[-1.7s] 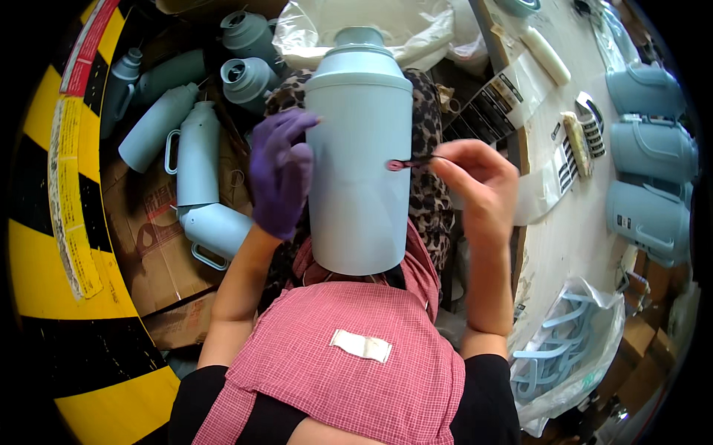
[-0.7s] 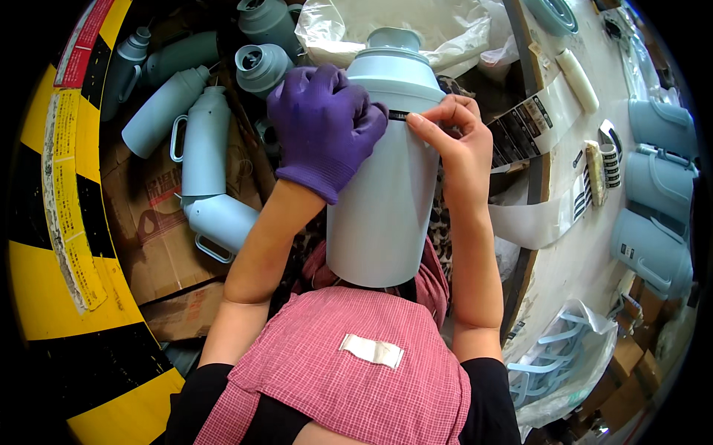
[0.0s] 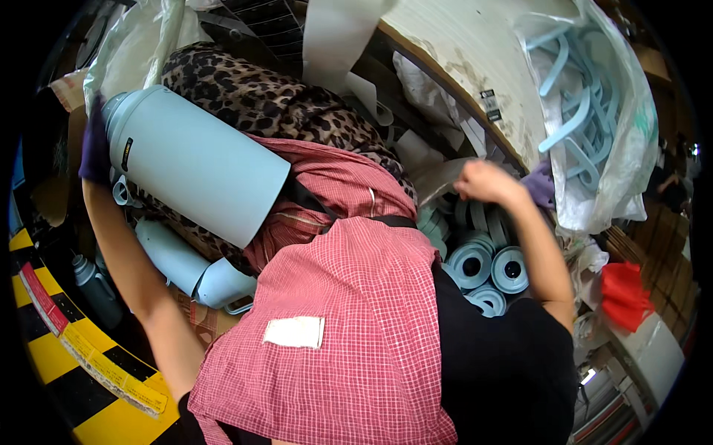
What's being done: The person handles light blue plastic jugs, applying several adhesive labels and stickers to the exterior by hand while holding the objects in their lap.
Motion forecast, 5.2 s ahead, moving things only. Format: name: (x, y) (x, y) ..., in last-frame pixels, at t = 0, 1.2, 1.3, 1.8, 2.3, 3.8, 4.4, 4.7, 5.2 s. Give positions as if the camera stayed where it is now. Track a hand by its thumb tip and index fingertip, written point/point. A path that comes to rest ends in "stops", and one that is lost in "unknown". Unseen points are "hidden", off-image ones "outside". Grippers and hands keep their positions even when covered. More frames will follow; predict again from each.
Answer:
light blue plastic jug: (195, 165) (204, 141) (197, 147) (214, 142) (226, 151) (150, 192) (163, 257) (157, 253) (171, 290)
narrow black brand sticker: (127, 154) (175, 241) (174, 247) (176, 261) (181, 252) hidden hidden hidden hidden
round light blue base cap: hidden (102, 83) (125, 115) (265, 36) (338, 72) (250, 163) hidden hidden hidden
curved light blue carry handle: hidden hidden hidden hidden hidden hidden (82, 83) (84, 96) (115, 156)
left hand: (99, 104)/(106, 94) (159, 216)/(136, 214) (157, 218)/(135, 216) (130, 250)/(119, 242) (137, 239)/(131, 218) (48, 281)/(36, 225) (246, 321)/(105, 340) (256, 314)/(112, 325) (141, 283)/(153, 251)
right hand: (457, 189)/(467, 191) (219, 227)/(136, 72) (215, 172)/(158, 192) outside unknown

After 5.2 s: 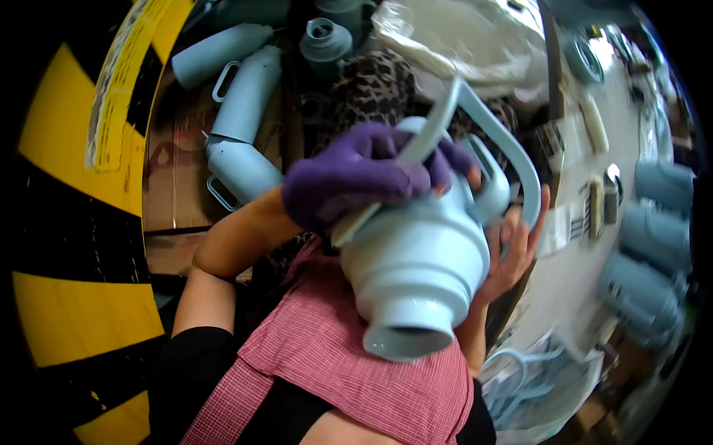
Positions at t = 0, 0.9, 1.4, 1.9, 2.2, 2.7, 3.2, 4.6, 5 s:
light blue plastic jug: (418, 245) (411, 170) (639, 321) (621, 336) stops
light blue plastic jug: (243, 171) (243, 171) (243, 171) (243, 171) (228, 179) (206, 144) (408, 175) outside (441, 153)
curved light blue carry handle: (462, 95) outside (619, 285) hidden hidden hidden (620, 346) stops
left hand: (407, 195)/(427, 196) outside (302, 121)/(306, 102) (249, 153)/(250, 150) (219, 191)/(226, 190) (269, 208)/(247, 200) (449, 154)/(483, 61) outside (412, 199)/(466, 115)
right hand: (524, 227)/(544, 190) (493, 97)/(477, 69) (592, 355)/(598, 351) (606, 337)/(608, 352) (551, 218)/(564, 208) (361, 68)/(392, 17) (465, 156)/(477, 113) (473, 56)/(474, 58) (480, 53)/(475, 48)

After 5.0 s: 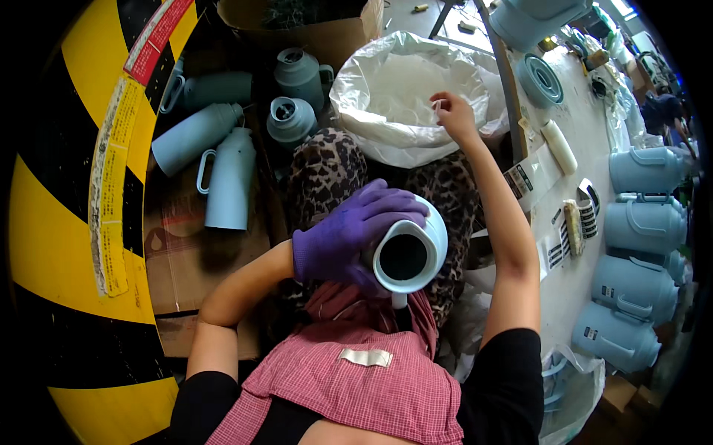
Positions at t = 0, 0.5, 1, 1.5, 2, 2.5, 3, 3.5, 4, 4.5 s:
white sealing ring: (439, 108) (402, 266) (408, 250) (418, 243) (416, 247) (415, 252) (420, 252) (423, 253) (426, 267) (427, 262)
left hand: (386, 292)/(423, 215) (395, 274)/(382, 263) (420, 286)/(399, 229) (426, 278)/(401, 226) (425, 265)/(412, 222) (416, 283)/(405, 253) (417, 280)/(406, 255) (423, 281)/(411, 259) (420, 294)/(422, 280) (412, 294)/(410, 274)
right hand: (437, 109)/(432, 102) (429, 253)/(426, 210) (425, 253)/(425, 233) (429, 256)/(432, 247) (438, 227)/(434, 216) (422, 268)/(431, 261) (431, 269)/(429, 261) (438, 292)/(433, 269) (445, 281)/(448, 276) (442, 291)/(437, 284)

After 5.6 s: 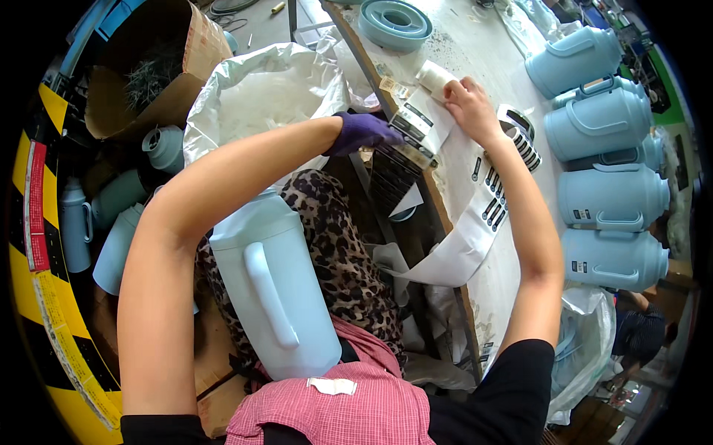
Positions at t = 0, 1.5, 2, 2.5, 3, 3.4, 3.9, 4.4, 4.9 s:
light blue plastic jug: (276, 284) (275, 263) (279, 267) (279, 267) (279, 267) (290, 270) (286, 263) (253, 234) (276, 275)
roll of rectangular black labels: (417, 125) (424, 140) (423, 144) (420, 143) (419, 150) stops
rectangular black barcode label: hidden hidden hidden (453, 115) (448, 157) (317, 348) (313, 332) (260, 290) hidden
left hand: (410, 140)/(403, 149) (228, 160)/(240, 157) (181, 218)/(191, 206) (181, 256)/(192, 244) (209, 300)/(210, 287) (313, 357)/(289, 328) (307, 350)/(312, 345) (202, 153)/(210, 134) (213, 159)/(223, 150)
right hand: (455, 104)/(455, 89) (448, 118)/(454, 111) (444, 117)/(450, 111) (444, 113)/(451, 106) (447, 164)/(448, 155) (325, 338)/(323, 313) (348, 313)/(350, 289) (498, 360)/(504, 355) (520, 272)/(525, 260)

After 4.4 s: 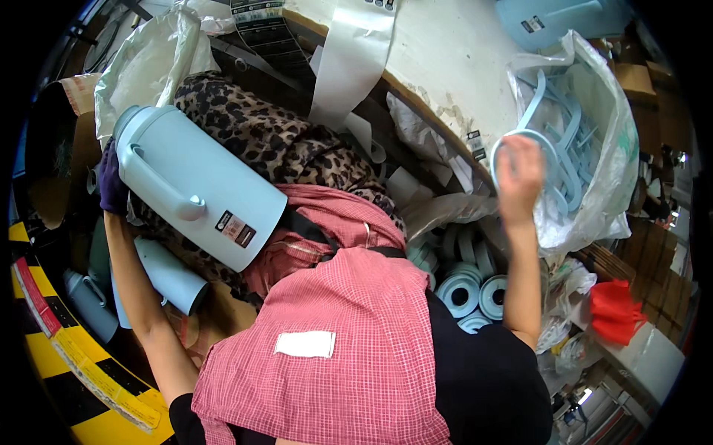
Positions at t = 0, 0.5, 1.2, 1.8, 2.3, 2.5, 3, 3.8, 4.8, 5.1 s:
light blue plastic jug: (198, 187) (198, 191) (197, 182) (197, 182) (197, 182) (197, 182) (197, 182) (215, 183) (220, 180) (198, 194)
narrow black brand sticker: hidden hidden hidden (359, 12) (359, 12) (359, 12) (362, 8) (164, 159) (168, 152) (134, 174)
left hand: (118, 161)/(114, 143) (95, 144)/(102, 134) (291, 55)/(292, 26) (356, 104)/(365, 53) (359, 95)/(368, 48) (360, 100)/(370, 54) (361, 158)/(367, 111) (145, 174)/(144, 178) (135, 159)/(102, 158) (86, 153)/(86, 137)
right hand: (494, 149)/(496, 139) (438, 32)/(434, 18) outside (368, 1)/outside (368, 12)/(366, 2) (372, 11)/(371, 3) (371, 3)/outside (160, 154)/(165, 148) (209, 112)/(205, 85) (449, 206)/(448, 213)

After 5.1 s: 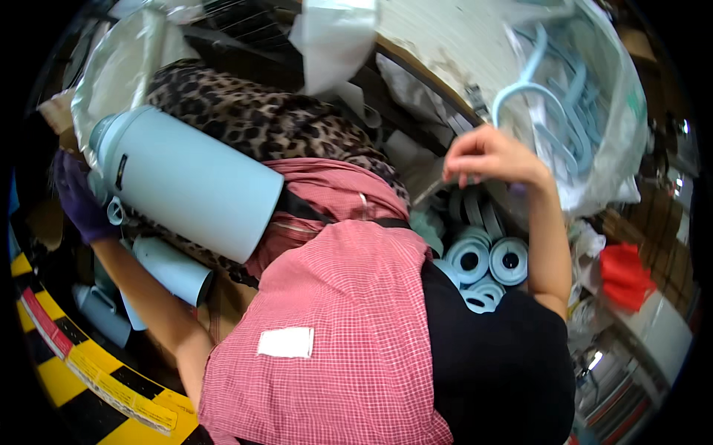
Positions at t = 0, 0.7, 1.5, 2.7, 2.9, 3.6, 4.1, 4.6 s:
light blue plastic jug: (187, 180) (183, 180) (145, 172) (199, 141) (150, 172) (159, 209) (206, 213) (189, 227)
narrow black brand sticker: (120, 172) (120, 207) (142, 278) hidden hidden hidden hidden hidden
round light blue base cap: hidden hidden (444, 33) outside (263, 42) (250, 202) hidden hidden
curved light blue carry handle: (521, 89) (521, 89) (521, 89) (521, 89) (521, 89) (521, 91) outside hidden
left hand: (70, 163)/(68, 148) (103, 167)/(99, 140) (131, 256)/(117, 248) (80, 289)/(87, 301) (88, 326)/(60, 319) (88, 310)/(72, 268) (220, 313)/(154, 332) (189, 299)/(88, 351)
right hand: (450, 166)/(450, 174) (430, 218)/(438, 219) (434, 83)/(440, 46) (373, 39)/(362, 27) (376, 16)/outside (556, 111)/(564, 98) (467, 14)/outside unknown

